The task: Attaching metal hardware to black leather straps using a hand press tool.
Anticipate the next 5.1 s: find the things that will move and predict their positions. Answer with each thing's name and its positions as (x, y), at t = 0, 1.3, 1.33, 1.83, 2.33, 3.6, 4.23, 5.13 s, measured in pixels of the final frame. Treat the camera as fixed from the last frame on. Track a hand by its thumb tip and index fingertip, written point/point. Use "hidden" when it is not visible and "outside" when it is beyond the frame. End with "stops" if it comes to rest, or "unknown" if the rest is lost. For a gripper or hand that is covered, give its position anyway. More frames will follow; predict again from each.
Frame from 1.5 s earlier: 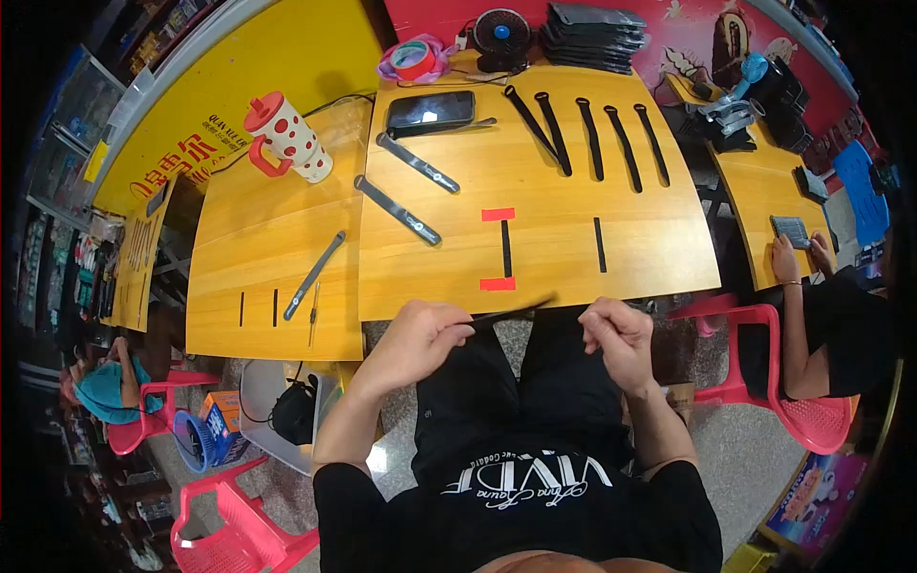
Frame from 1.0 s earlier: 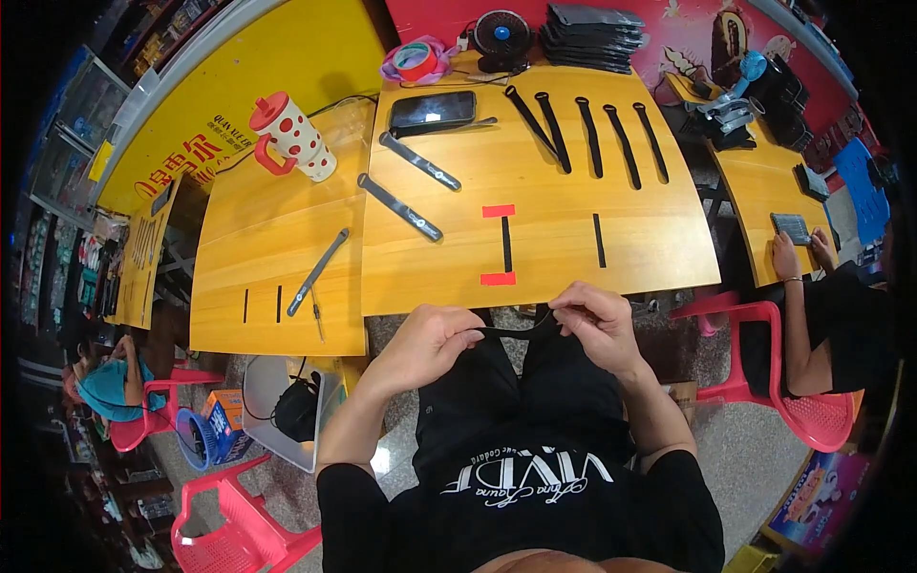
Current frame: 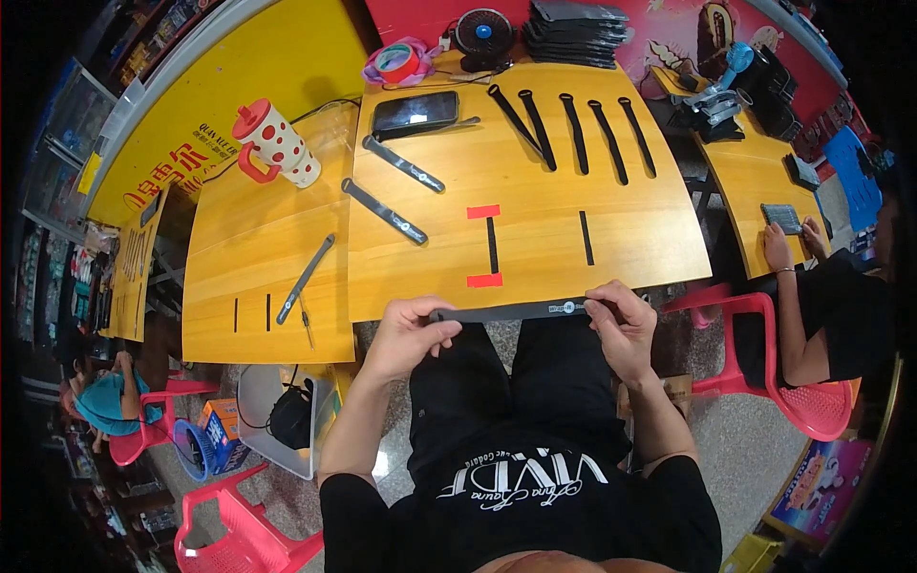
black strap with white logo: (513, 311) (532, 227) (531, 227) (533, 227) (532, 234) (535, 227) (534, 226) (528, 222)
left hand: (458, 325)/(460, 318) (470, 245)/(473, 235) stops
right hand: (590, 302)/(588, 295) (600, 226)/(598, 223) (600, 226)/(598, 224) (598, 227)/(598, 226) (598, 227)/(597, 226) (600, 226)/(600, 224) (601, 226)/(600, 225) (591, 227)/(587, 217)

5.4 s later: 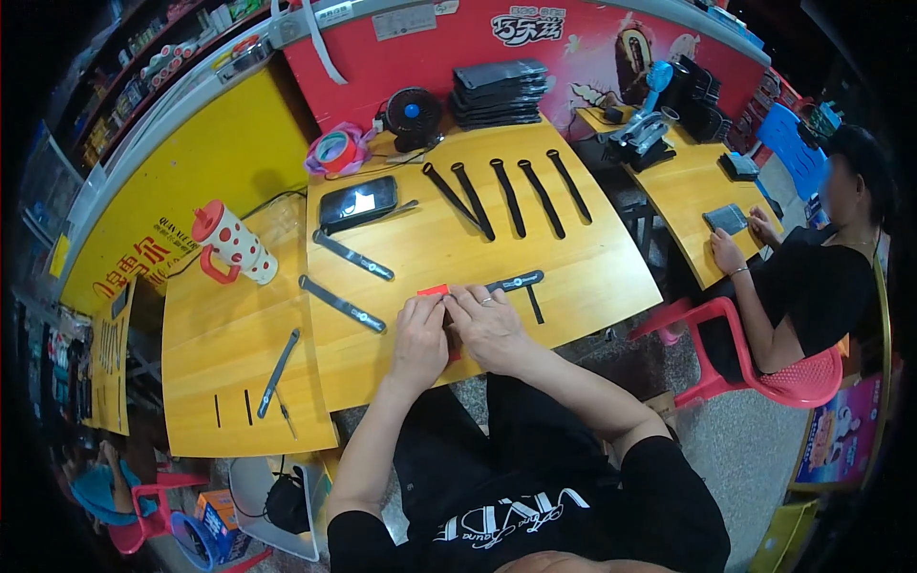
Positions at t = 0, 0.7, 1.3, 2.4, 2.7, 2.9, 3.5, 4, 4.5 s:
black strap with white logo: (341, 305) (341, 305) (353, 337) (498, 351) (491, 310) (488, 300) stops
left hand: (441, 324)/(446, 303) (453, 322)/(450, 306) (369, 342)/(370, 331) (441, 358)/(444, 354) (435, 328)/(430, 313) (433, 319)/(420, 303) (427, 326)/(418, 314) stops
right hand: (460, 329)/(454, 299) (535, 309)/(541, 280) (536, 328)/(536, 320) (562, 341)/(555, 335) (551, 296)/(546, 290) (546, 287)/(545, 282) stops

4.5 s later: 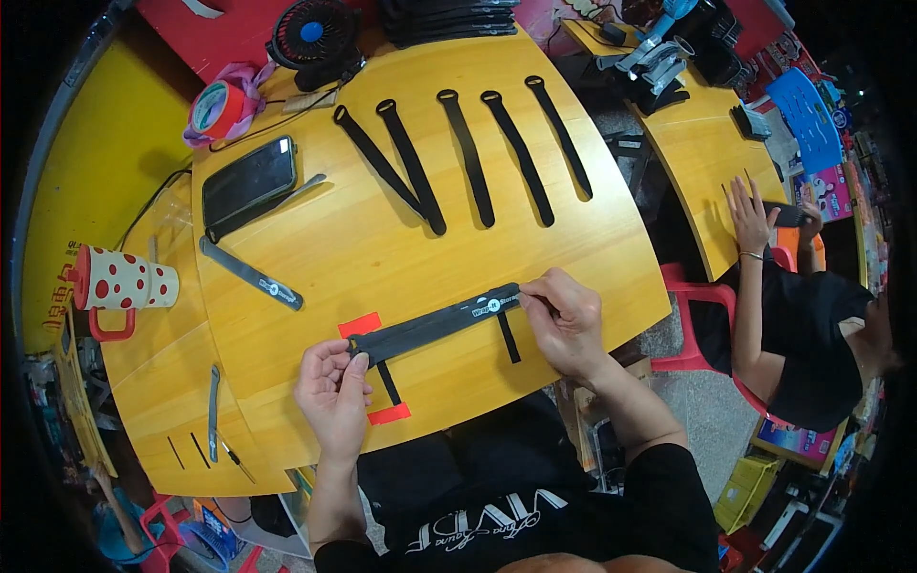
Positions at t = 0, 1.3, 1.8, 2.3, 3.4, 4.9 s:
black strap with white logo: (437, 329) (433, 332) (437, 331) (458, 336) (612, 411) (446, 359)
left hand: (361, 356)/(345, 344) (371, 350)/(351, 338) (375, 357)/(354, 345) (449, 355)/(436, 333) (519, 374)/(511, 335) (366, 375)/(364, 355)
right hand: (529, 294)/(527, 292) (531, 290)/(529, 290) (531, 292)/(529, 284) (479, 322)/(473, 314) (651, 401)/(649, 397) (541, 319)/(537, 310)

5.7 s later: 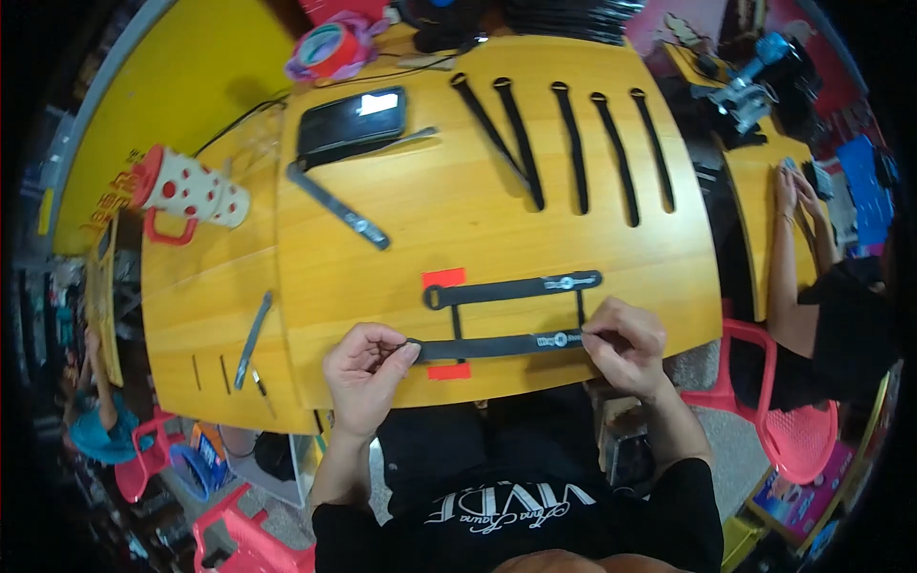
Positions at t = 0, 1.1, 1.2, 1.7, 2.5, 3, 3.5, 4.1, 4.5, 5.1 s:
black strap with white logo: (496, 345) (529, 397) (525, 391) (524, 420) (485, 426) (440, 401) (445, 413) (442, 409) (439, 407) (508, 408)
left hand: (411, 349)/(400, 342) (515, 386)/(531, 353) (505, 374)/(527, 333) (488, 388)/(517, 334) (467, 397)/(491, 337) (413, 372)/(439, 298) (401, 378)/(434, 307) (400, 375)/(434, 308) (420, 375)/(448, 316) (427, 400)/(426, 369)
right hand: (592, 334)/(590, 334) (611, 278)/(615, 263) (595, 272)/(603, 252) (586, 274)/(587, 258) (574, 270)/(583, 270) (600, 271)/(603, 275) (600, 277)/(604, 279) (600, 277)/(600, 281) (598, 290)/(604, 280) (596, 414)/(594, 412)

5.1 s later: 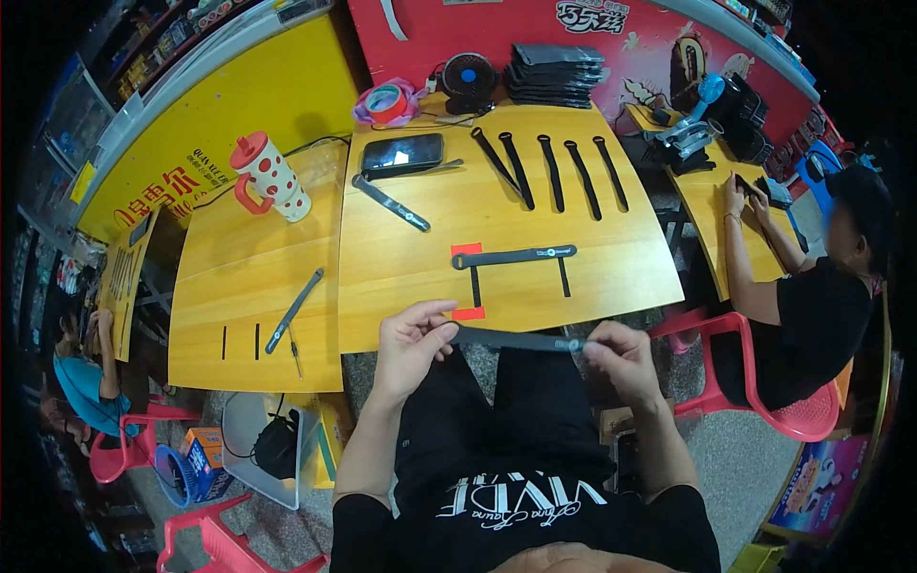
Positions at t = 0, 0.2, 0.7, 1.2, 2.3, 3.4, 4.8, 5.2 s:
black strap with white logo: (516, 340) (530, 301) (522, 258) (521, 252) stops
left hand: (454, 330)/(455, 304) (462, 307)/(462, 288) (456, 280)/(451, 264) (454, 283)/(448, 268) (459, 284)/(448, 267) (462, 285)/(448, 268) (452, 287)/(439, 267) (453, 286)/(439, 270)
right hand: (587, 350)/(585, 350) (598, 303)/(591, 303) (577, 265)/(581, 263) (580, 266)/(582, 264) (583, 268)/(586, 266) (584, 267)/(587, 266) (580, 267)/(583, 266) (580, 268)/(579, 267)

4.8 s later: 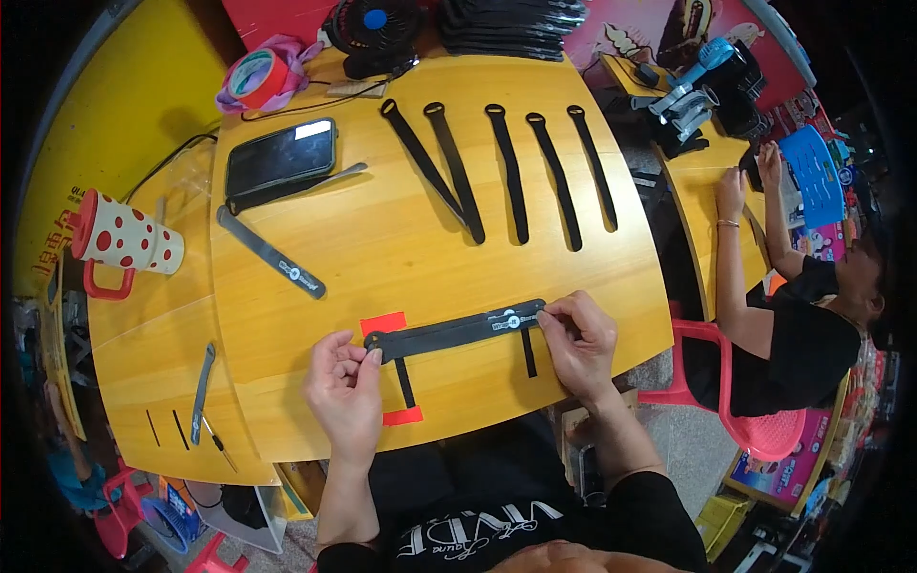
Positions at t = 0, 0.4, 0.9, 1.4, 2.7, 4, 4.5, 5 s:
black strap with white logo: (201, 393) (201, 393) (201, 393) (201, 393) (201, 393) hidden (480, 490) (484, 407)
left hand: (373, 355)/(350, 331) (374, 355)/(351, 335) (373, 354)/(352, 335) (371, 354)/(354, 337) (382, 357)/(380, 326) (70, 416)/(61, 417) (402, 444)/(404, 440) (392, 394)/(398, 387)
right hand: (547, 313)/(552, 315) (547, 315)/(547, 317) (546, 313)/(548, 315) (545, 316)/(548, 313) (458, 360)/(469, 318) (529, 381)/(553, 348) (530, 464)/(526, 448) (560, 376)/(555, 367)

